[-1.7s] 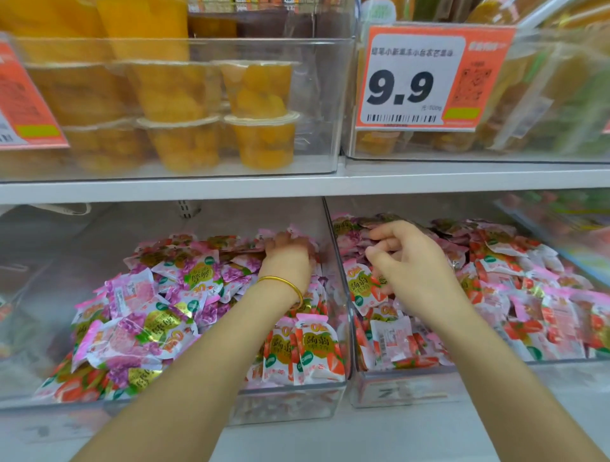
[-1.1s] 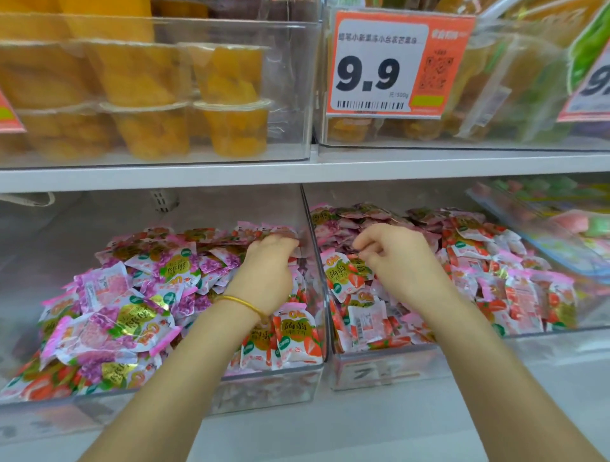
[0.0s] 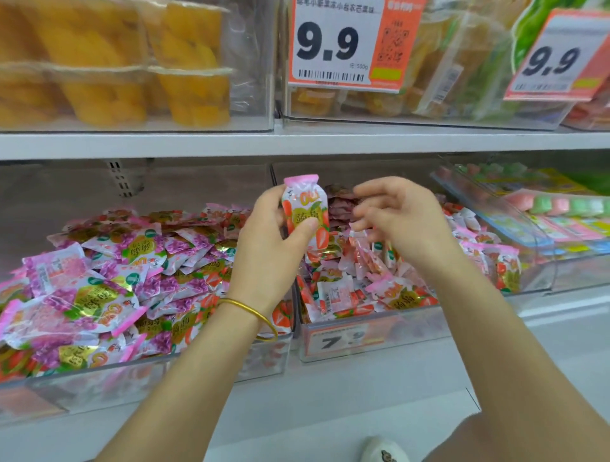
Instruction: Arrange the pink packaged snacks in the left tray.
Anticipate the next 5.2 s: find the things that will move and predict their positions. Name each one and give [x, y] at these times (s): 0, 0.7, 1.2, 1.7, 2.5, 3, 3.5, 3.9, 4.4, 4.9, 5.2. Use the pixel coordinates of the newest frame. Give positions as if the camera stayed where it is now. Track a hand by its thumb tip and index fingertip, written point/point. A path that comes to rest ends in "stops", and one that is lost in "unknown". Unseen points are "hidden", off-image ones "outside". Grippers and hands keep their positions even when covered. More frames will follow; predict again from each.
pink strawberry jelly pouch: [306, 215] [302, 216] [273, 218] [232, 223] [227, 229] [222, 248] hidden hidden hidden hidden hidden
pink strawberry jelly pouch: hidden [367, 230] [313, 233] [265, 225] [252, 236] [253, 253] hidden hidden hidden hidden hidden
purple grape jelly pouch: hidden hidden hidden hidden hidden hidden hidden [181, 251] [137, 286] [159, 295] [166, 291]
left hand: [317, 218]/[298, 183] [311, 212]/[294, 188] [298, 227]/[293, 202] [197, 229]/[199, 199] [204, 250]/[241, 234] [176, 256]/[207, 239] [163, 255]/[203, 241] [142, 260]/[189, 260] [87, 296]/[81, 315] [99, 269]/[124, 262] [150, 272]/[138, 269]
right hand: [369, 214]/[355, 194] [365, 212]/[366, 186] [306, 210]/[301, 188] [249, 204]/[253, 185] [252, 212]/[239, 194] [235, 229]/[229, 213] [242, 261]/[242, 261] [200, 238]/[207, 227] [167, 277]/[183, 281] [154, 314]/[157, 263] [176, 277]/[171, 259]

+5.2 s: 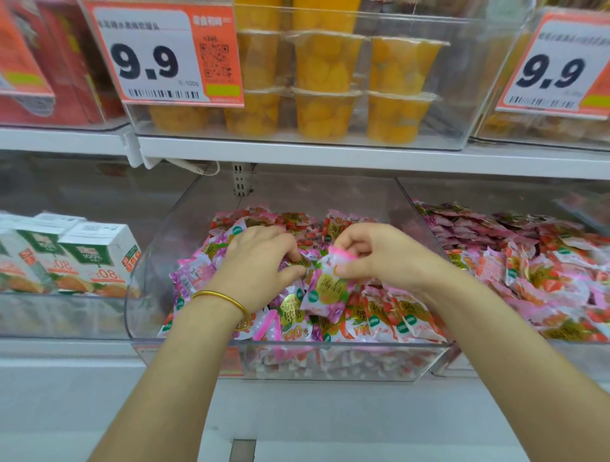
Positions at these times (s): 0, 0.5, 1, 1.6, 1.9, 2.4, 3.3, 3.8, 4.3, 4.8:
purple grape jelly pouch: [329, 285] [341, 271] [344, 242] [510, 270] [527, 272] [534, 255] [596, 247] outside outside outside
purple grape jelly pouch: hidden [306, 270] [306, 270] [509, 256] [543, 242] [549, 242] [607, 232] outside outside outside
left hand: [306, 266]/[296, 262] [296, 256]/[302, 234] [296, 240]/[299, 232] [490, 255]/[488, 248] [510, 231]/[501, 212] [496, 240]/[494, 185] [470, 238]/[469, 234] [465, 254]/[472, 254] [496, 244]/[497, 241] [549, 264]/[538, 269]
right hand: [333, 273]/[333, 257] [334, 248]/[325, 245] [347, 211]/[346, 212] [512, 241]/[513, 241] [513, 237]/[519, 239] [509, 226]/[512, 223] [583, 214]/[597, 227] [600, 216]/[594, 227] outside outside

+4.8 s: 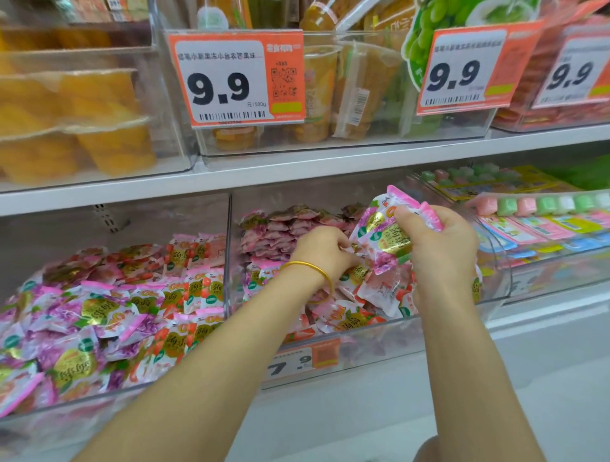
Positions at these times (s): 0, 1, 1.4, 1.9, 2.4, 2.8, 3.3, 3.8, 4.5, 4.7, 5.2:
purple grape jelly pouch: [397, 233] [280, 267] [290, 271] [285, 271] [280, 271] stops
purple grape jelly pouch: [373, 224] [250, 274] [253, 275] [249, 280] stops
pink strawberry jelly pouch: [290, 318] [290, 318] [290, 318] [290, 318] [290, 318] [290, 318] [289, 300] [269, 284] [234, 257] [223, 248] [142, 271]
pink strawberry jelly pouch: hidden hidden hidden hidden hidden [258, 327] [258, 327] [261, 326] [253, 256] [188, 255] [126, 262]
left hand: [355, 253]/[349, 260] [240, 261]/[239, 219] [242, 259]/[238, 219] [244, 258]/[239, 220] [245, 257]/[239, 219] [242, 258]/[238, 221] [243, 256]/[238, 223] [239, 256]/[238, 223] [233, 260]/[245, 240] [188, 263]/[188, 252] [130, 261]/[149, 263]
right hand: [397, 204]/[403, 219] [265, 257]/[275, 255] [272, 253]/[291, 243] [269, 297]/[281, 269] [275, 285]/[275, 260] [288, 261]/[281, 260] [288, 287]/[291, 276] [241, 311]/[264, 307] [269, 249]/[259, 255] [213, 248]/[202, 218] [161, 273]/[123, 262]

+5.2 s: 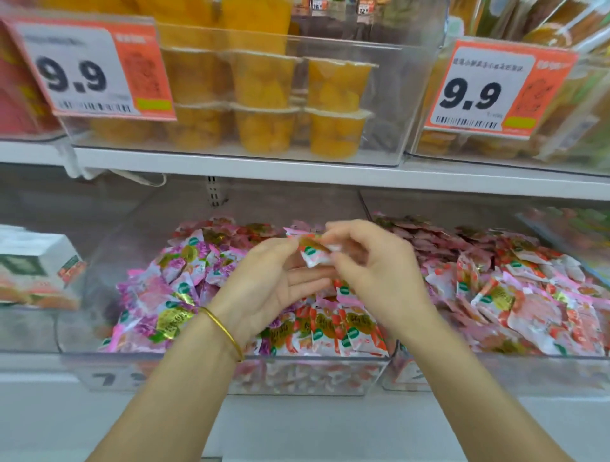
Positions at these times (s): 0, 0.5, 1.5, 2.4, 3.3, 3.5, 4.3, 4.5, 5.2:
pink strawberry jelly pouch: [317, 251] [305, 246] hidden hidden hidden hidden hidden hidden hidden
pink strawberry jelly pouch: [418, 323] [418, 323] [418, 323] [418, 323] [421, 325] [415, 320] [452, 281] [437, 271] [350, 271]
left hand: [303, 238]/[319, 244] [304, 242]/[294, 239] [331, 249]/[320, 244] [351, 236]/[375, 216] [404, 268]/[411, 260] [391, 265]/[407, 251] [421, 264]/[423, 245] [420, 251]/[414, 258] [363, 274]/[341, 255]
right hand: [336, 256]/[318, 239] [410, 245]/[399, 221] [407, 247]/[402, 219] [443, 288]/[425, 283] [412, 312]/[421, 292] [401, 315]/[397, 287] [442, 258]/[456, 250] [431, 251]/[440, 236] [371, 238]/[377, 211]

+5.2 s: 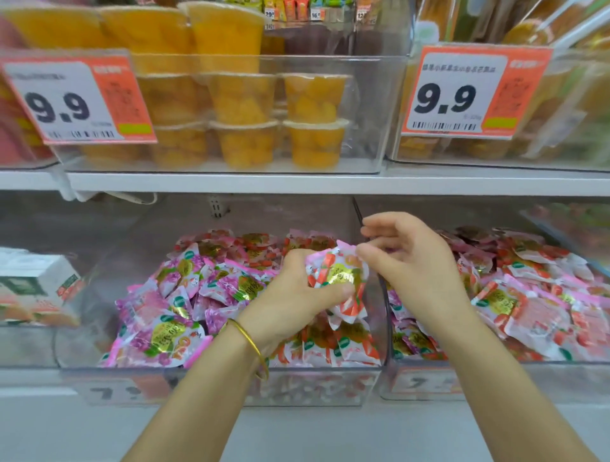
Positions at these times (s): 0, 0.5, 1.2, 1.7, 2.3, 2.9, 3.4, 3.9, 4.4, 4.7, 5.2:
pink strawberry jelly pouch: [338, 279] [314, 244] [321, 247] hidden hidden hidden hidden hidden hidden hidden hidden
pink strawberry jelly pouch: hidden hidden hidden hidden [430, 354] [441, 296] [418, 270] [418, 273] [407, 261] [346, 255] [297, 250]
pink strawberry jelly pouch: hidden hidden hidden hidden hidden [498, 342] [489, 325] [490, 326] [441, 286] [370, 278] [323, 259]
left hand: [351, 282]/[331, 263] [319, 237]/[296, 235] [318, 263]/[307, 246] [348, 256]/[356, 242] [406, 273]/[421, 264] [425, 275]/[424, 246] [416, 266]/[403, 233] [413, 261]/[414, 253] [419, 250]/[418, 239] [361, 272]/[355, 230] [317, 247]/[282, 220]
right hand: [358, 246]/[362, 218] [398, 241]/[395, 231] [398, 247]/[393, 240] [461, 253]/[455, 247] [435, 369]/[411, 347] [444, 273]/[431, 272] [464, 246]/[444, 256] [450, 295]/[494, 314] [430, 246]/[432, 260] [363, 226]/[379, 240] [398, 228]/[392, 240]

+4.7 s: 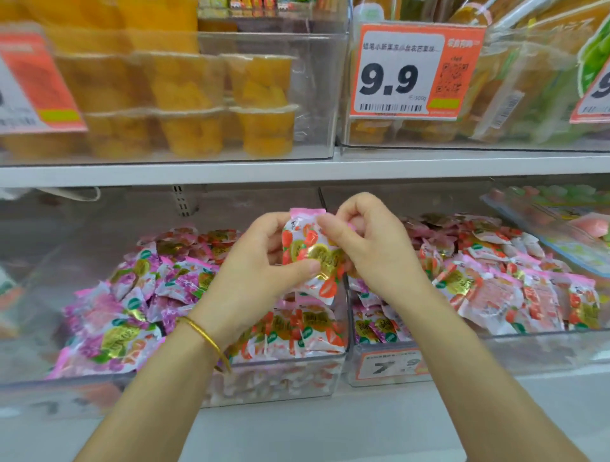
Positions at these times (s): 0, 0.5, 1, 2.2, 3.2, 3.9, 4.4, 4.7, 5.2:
pink strawberry jelly pouch: [303, 243] [258, 243] hidden hidden hidden hidden hidden hidden hidden
pink strawberry jelly pouch: [327, 265] [284, 250] [289, 240] hidden hidden hidden hidden hidden hidden
pink strawberry jelly pouch: hidden hidden hidden [426, 268] [268, 247] [223, 263] stops
purple grape jelly pouch: hidden hidden hidden hidden hidden [215, 288] [203, 286] [191, 279] [200, 294]
left hand: [319, 260]/[311, 217] [277, 238]/[242, 213] [306, 252]/[287, 242] [359, 260]/[394, 255] [295, 260]/[286, 235] [179, 245]/[200, 229] [151, 252]/[175, 238] [157, 254]/[181, 242] [186, 274]/[201, 258]
right hand: [319, 213]/[336, 226] [356, 215]/[351, 226] [358, 217]/[352, 228] [416, 268]/[429, 290] [278, 231]/[276, 223] [296, 238]/[290, 227] [211, 270]/[225, 260] [194, 293]/[209, 259] [195, 312]/[206, 252]

